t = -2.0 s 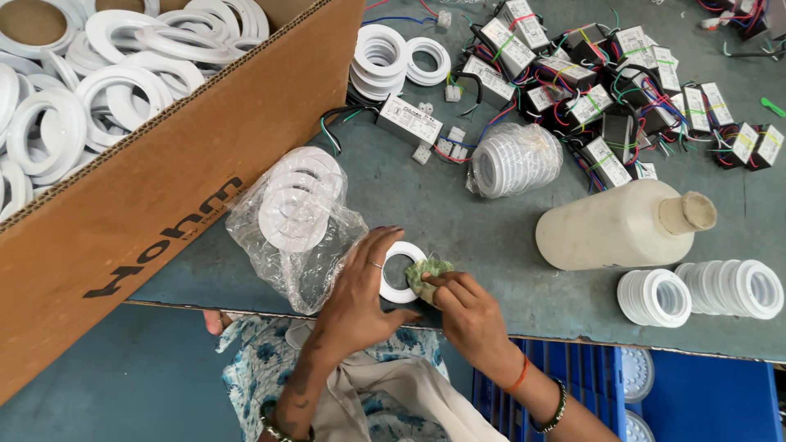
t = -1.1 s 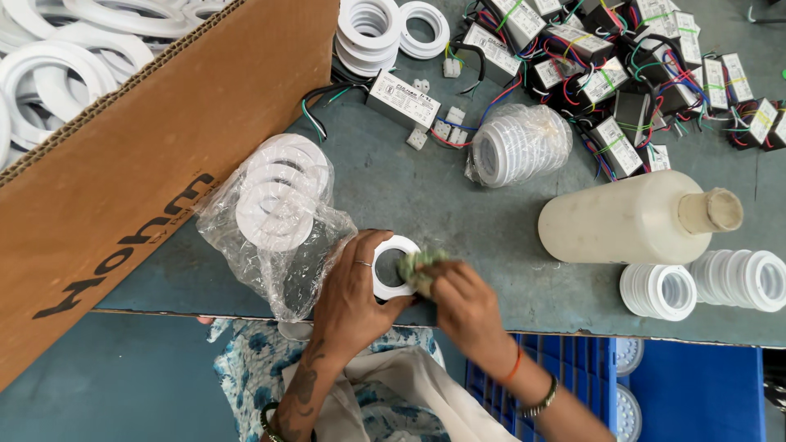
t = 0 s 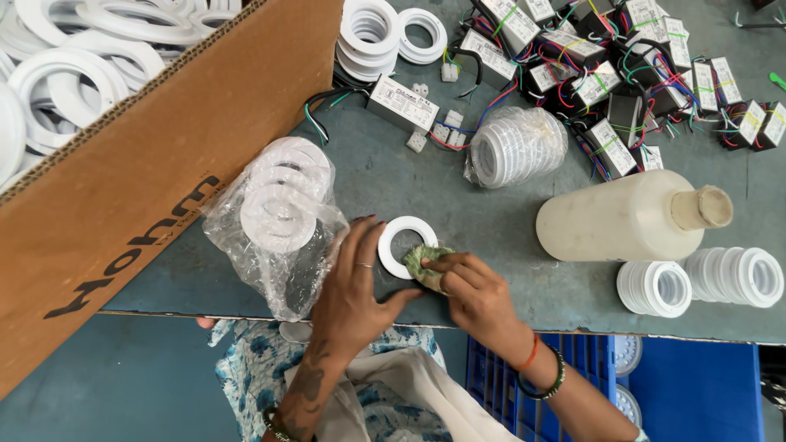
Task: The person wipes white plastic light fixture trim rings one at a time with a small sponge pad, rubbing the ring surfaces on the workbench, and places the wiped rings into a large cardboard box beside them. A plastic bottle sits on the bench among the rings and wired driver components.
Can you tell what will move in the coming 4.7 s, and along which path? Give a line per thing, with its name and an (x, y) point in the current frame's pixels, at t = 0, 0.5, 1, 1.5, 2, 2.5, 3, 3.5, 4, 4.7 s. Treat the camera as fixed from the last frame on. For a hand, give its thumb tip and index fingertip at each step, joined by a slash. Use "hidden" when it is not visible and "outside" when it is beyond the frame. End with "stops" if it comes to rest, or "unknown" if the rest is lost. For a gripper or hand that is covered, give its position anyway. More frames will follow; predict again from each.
white plastic trim ring: (408, 247) (408, 259) (410, 270) (409, 271) (408, 270) (407, 268) (408, 267) (403, 264) (400, 263) (398, 258)
green and yellow sponge pad: (426, 265) (431, 272) (429, 252) (437, 281) (435, 282) (418, 241) (428, 248) (432, 276) (407, 229) (409, 225)
left hand: (414, 294)/(378, 224) (415, 294)/(391, 233) (423, 308)/(400, 238) (420, 308)/(399, 240) (418, 306)/(397, 239) (419, 302)/(396, 235) (418, 302)/(398, 236) (412, 304)/(400, 232) (412, 294)/(394, 223) (404, 290)/(383, 209)
right hand: (453, 288)/(447, 286) (455, 293)/(456, 299) (450, 277)/(446, 271) (461, 304)/(459, 304) (459, 307)/(455, 305) (442, 259)/(433, 252) (450, 272)/(445, 268) (452, 296)/(448, 294) (427, 249)/(420, 242) (431, 243)/(420, 236)

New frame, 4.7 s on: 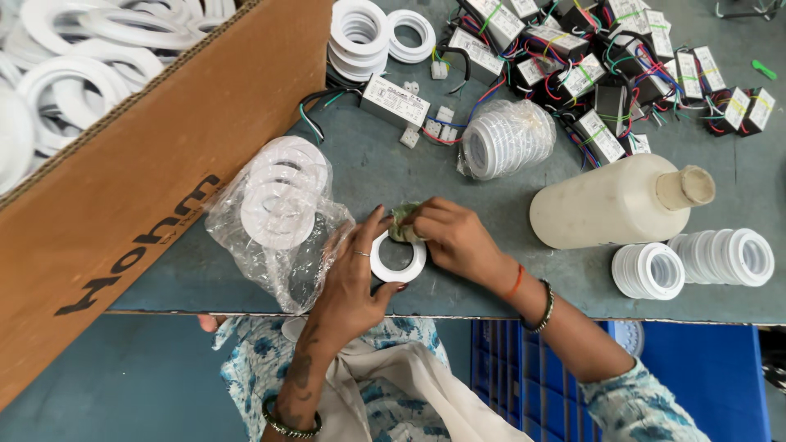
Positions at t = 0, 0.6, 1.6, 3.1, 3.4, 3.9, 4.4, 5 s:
white plastic trim ring: (395, 254) (391, 261) (386, 255) (384, 251) (376, 245) (383, 259) (378, 254) (381, 244)
green and yellow sponge pad: (405, 222) (414, 252) (399, 226) (405, 238) (396, 227) (404, 248) (392, 234) (469, 235)
left hand: (403, 286)/(379, 207) (410, 296)/(377, 210) (393, 286)/(378, 206) (400, 280)/(374, 210) (391, 277)/(371, 204) (407, 291)/(362, 212) (397, 279)/(353, 205) (404, 272)/(355, 198)
right hand: (428, 239)/(417, 232) (439, 271)/(428, 265) (417, 242)/(404, 236) (431, 259)/(414, 250) (420, 241)/(406, 234) (427, 268)/(419, 263) (416, 255)/(400, 246) (465, 234)/(467, 220)

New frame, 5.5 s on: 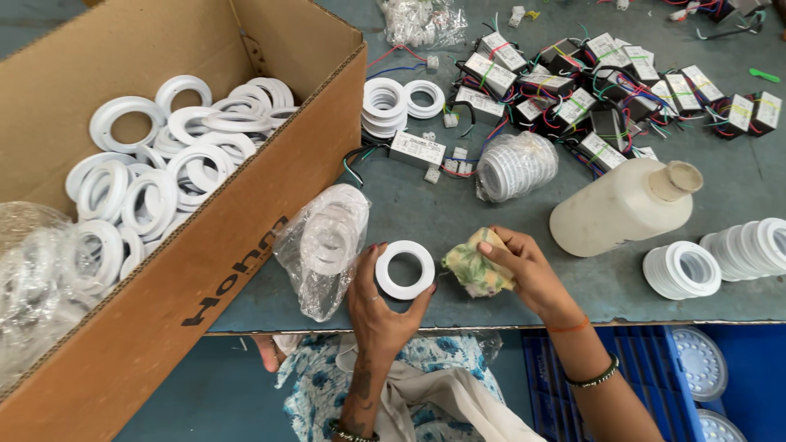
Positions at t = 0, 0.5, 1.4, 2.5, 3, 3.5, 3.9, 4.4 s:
white plastic trim ring: (404, 270) (408, 271) (398, 299) (388, 278) (546, 314) (695, 265) (689, 267) (698, 269)
left hand: (429, 286)/(377, 247) (433, 285)/(382, 257) (422, 321)/(356, 275) (416, 283)/(373, 265) (428, 304)/(393, 262) (421, 307)/(401, 265) stops
right hand: (482, 245)/(473, 254) (479, 248)/(479, 258) (428, 293)/(392, 267) (387, 316)/(397, 249) (542, 357)/(547, 277) (673, 286)/(696, 240) (666, 288)/(688, 242) (740, 299)/(771, 269)

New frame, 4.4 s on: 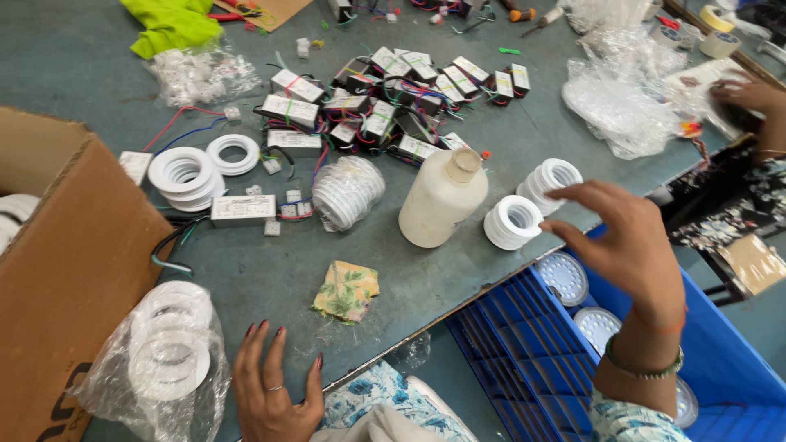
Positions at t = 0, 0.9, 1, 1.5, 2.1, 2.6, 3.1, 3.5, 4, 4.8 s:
green and yellow sponge pad: (346, 290) (346, 290) (346, 290) (346, 290) (346, 290) (343, 289) (352, 277) (345, 324) (332, 314) (345, 321)
white plastic trim ring: (168, 362) (160, 353) (164, 350) (161, 362) (300, 326) (306, 332) stops
left hand: (315, 359)/(281, 330) (217, 359)/(202, 355) (213, 356)/(192, 348) (210, 371)/(194, 364) (320, 354)/(306, 339) (337, 358)/(285, 320) (347, 346)/(273, 297) (342, 349)/(286, 298) (348, 350)/(292, 305) (344, 348)/(292, 303)
right hand: (546, 231)/(554, 200) (362, 275)/(358, 256) (361, 278)/(358, 259) (361, 282)/(357, 269) (364, 271)/(356, 256) (349, 282)/(350, 265) (366, 273)/(371, 248) (371, 338)/(335, 322) (366, 319)/(325, 314) (378, 331)/(339, 321)

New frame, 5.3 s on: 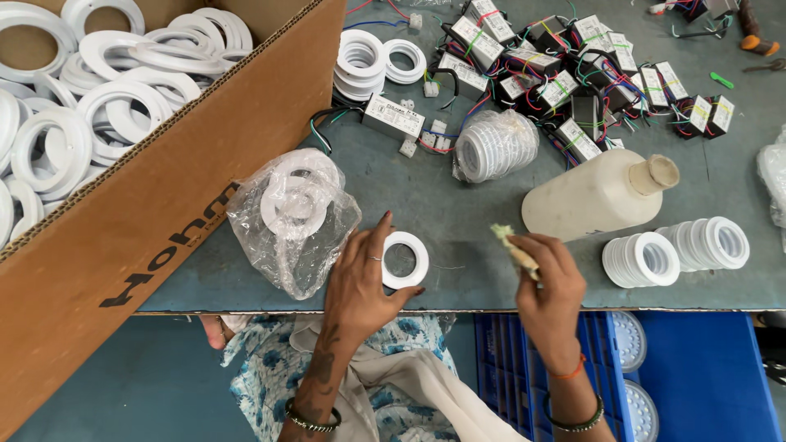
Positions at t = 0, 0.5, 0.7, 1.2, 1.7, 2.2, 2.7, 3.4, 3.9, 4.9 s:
green and yellow sponge pad: (516, 252) (585, 266) (668, 277) (477, 264) (428, 268) (432, 289) (426, 261) (445, 270) (412, 244) (434, 290)
white plastic trim ring: (400, 260) (431, 258) (533, 402) (405, 267) (404, 270) (406, 272) (407, 270) (400, 262) (406, 277) (404, 272)
left hand: (417, 290)/(383, 212) (453, 284)/(417, 230) (529, 438)/(543, 345) (409, 295)/(407, 219) (416, 300)/(397, 232) (414, 297)/(398, 243) (418, 295)/(396, 240) (421, 290)/(386, 232) (421, 307)/(398, 243) (411, 310)/(393, 227)
right hand: (529, 265)/(516, 236) (586, 260)/(586, 247) (659, 272)/(663, 264) (488, 283)/(473, 250) (438, 291)/(413, 263) (449, 318)/(425, 282) (441, 285)/(417, 259) (463, 293)/(438, 257) (428, 275)/(403, 255) (451, 320)/(425, 282)

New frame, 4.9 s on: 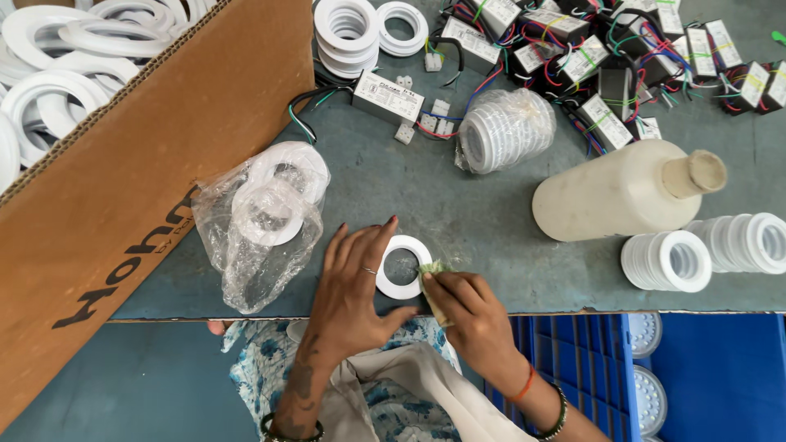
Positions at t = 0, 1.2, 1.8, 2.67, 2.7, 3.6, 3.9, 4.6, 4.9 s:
green and yellow sponge pad: (434, 287) (428, 264) (430, 269) (421, 247) (414, 239) (433, 266) (451, 282) (416, 240) (433, 287)
left hand: (411, 305)/(389, 219) (416, 300)/(390, 229) (413, 296)/(393, 222) (415, 305)/(396, 235) (415, 305)/(396, 235) (413, 304)/(398, 236) (415, 305)/(391, 224) (417, 305)/(396, 236) (414, 297)/(395, 235)
right hand: (452, 315)/(426, 276) (435, 291)/(416, 262) (447, 296)/(421, 266) (431, 279)/(412, 248) (427, 274)/(407, 242) (445, 290)/(425, 260) (475, 303)/(445, 273) (432, 267)/(409, 242) (455, 317)/(425, 284)

